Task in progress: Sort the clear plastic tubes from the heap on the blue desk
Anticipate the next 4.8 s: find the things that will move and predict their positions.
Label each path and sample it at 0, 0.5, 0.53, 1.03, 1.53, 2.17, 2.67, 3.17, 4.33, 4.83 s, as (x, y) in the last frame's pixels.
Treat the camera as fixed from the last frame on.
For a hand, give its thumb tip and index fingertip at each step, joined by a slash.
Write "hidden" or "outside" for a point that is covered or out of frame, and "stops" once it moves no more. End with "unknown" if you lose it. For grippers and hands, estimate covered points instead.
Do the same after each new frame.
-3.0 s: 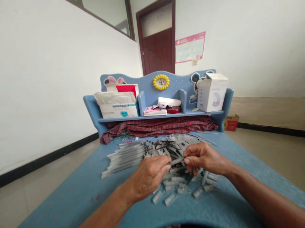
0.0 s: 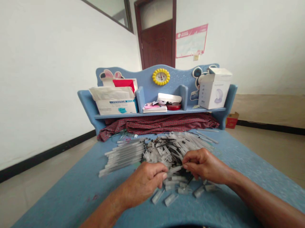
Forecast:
clear plastic pen tube: (174, 170) (155, 157) (156, 157) (161, 163) (176, 170) (172, 181) (161, 187) (150, 192) (124, 167) (124, 171)
thin pen refill: hidden (202, 130) (201, 130) (197, 140) hidden hidden hidden hidden hidden hidden
left hand: (166, 175)/(167, 185) (155, 159)/(154, 166) (155, 160)/(154, 166) (158, 165)/(159, 171) (168, 175)/(169, 183) (161, 191)/(160, 196) unknown
right hand: (185, 166)/(187, 171) (208, 131)/(208, 134) (208, 132)/(208, 135) (204, 145)/(205, 150) (186, 167)/(183, 159) (195, 184)/(201, 189) unknown

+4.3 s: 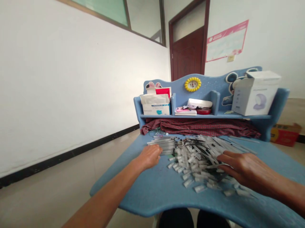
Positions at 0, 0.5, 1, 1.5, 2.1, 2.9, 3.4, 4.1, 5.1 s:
clear plastic pen tube: hidden hidden (205, 148) (207, 146) (205, 153) (206, 155) (205, 154) (204, 154) (202, 153)
left hand: (159, 157)/(159, 157) (157, 158)/(158, 160) (188, 157)/(189, 160) (201, 148)/(198, 154) (197, 155)/(196, 162) (198, 157)/(196, 164) (198, 156)/(195, 164) (198, 156)/(195, 163) (196, 154)/(191, 161)
right hand: (218, 165)/(221, 167) (213, 164)/(216, 168) (210, 149)/(216, 160) (216, 140)/(221, 149) (215, 151)/(221, 160) (215, 154)/(217, 156) (214, 153)/(218, 157) (213, 151)/(220, 159) (220, 166)/(217, 164)

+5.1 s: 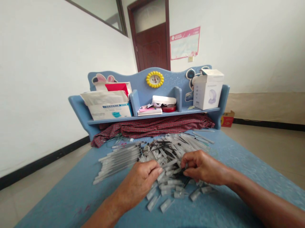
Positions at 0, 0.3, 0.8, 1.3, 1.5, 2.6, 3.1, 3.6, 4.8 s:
clear plastic pen tube: (168, 165) (170, 167) (171, 170) (163, 163) (147, 149) (169, 174) outside hidden (122, 170)
thin pen refill: hidden hidden hidden (184, 153) (197, 131) hidden hidden hidden hidden
left hand: (161, 169)/(156, 181) (163, 171)/(158, 184) (164, 173)/(159, 185) (157, 166)/(153, 177) (144, 153)/(140, 163) (164, 180)/(164, 187) unknown
right hand: (187, 175)/(184, 173) (189, 178)/(184, 178) (182, 164)/(189, 171) (188, 149)/(196, 157) (201, 129)/(203, 139) (177, 177)/(183, 177) outside (216, 160)/(222, 167) (180, 151)/(188, 158)

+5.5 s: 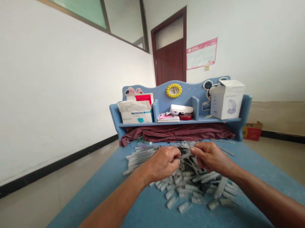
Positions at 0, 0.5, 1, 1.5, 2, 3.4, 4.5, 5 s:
clear plastic pen tube: (185, 155) (184, 159) (184, 161) (185, 162) (187, 164) (187, 168) (176, 160) (178, 162)
left hand: (177, 162)/(178, 165) (177, 163)/(180, 166) (177, 165)/(181, 167) (179, 166)/(182, 168) (181, 167)/(184, 172) (183, 174)/(180, 181) (175, 164)/(172, 168) (176, 167)/(174, 172)
right hand: (189, 149)/(197, 160) (190, 157)/(196, 162) (191, 156)/(198, 164) (191, 157)/(198, 164) (193, 160)/(199, 166) (195, 164)/(197, 159) (206, 144)/(207, 146) (205, 148)/(209, 153)

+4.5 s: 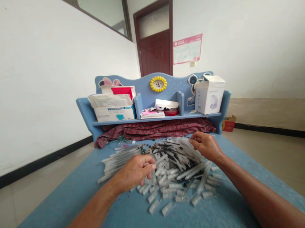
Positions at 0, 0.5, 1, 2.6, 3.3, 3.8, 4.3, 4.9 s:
clear plastic pen tube: (159, 161) (162, 163) (166, 166) hidden (163, 177) (166, 176) (156, 178) (120, 168)
left hand: (158, 166)/(155, 171) (159, 169)/(158, 175) (163, 173)/(162, 178) unknown
right hand: (190, 141)/(191, 143) (190, 145)/(193, 150) (188, 142)/(193, 150) unknown

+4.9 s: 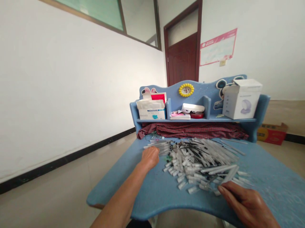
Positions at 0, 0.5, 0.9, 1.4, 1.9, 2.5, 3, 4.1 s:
clear plastic pen tube: hidden (207, 168) (207, 169) (201, 173) (201, 178) (200, 175) stops
left hand: (158, 156)/(158, 156) (177, 164)/(179, 166) (194, 177)/(197, 176) (189, 178)/(189, 179) (188, 180)/(188, 180) (186, 173)/(185, 178) (189, 171)/(186, 175) (187, 169)/(184, 176)
right hand: (219, 191)/(222, 203) (210, 168)/(213, 179) (215, 167)/(221, 186) (216, 172)/(222, 190) (216, 181)/(221, 196) (215, 179)/(219, 188) (217, 173)/(222, 187) (214, 173)/(218, 185)

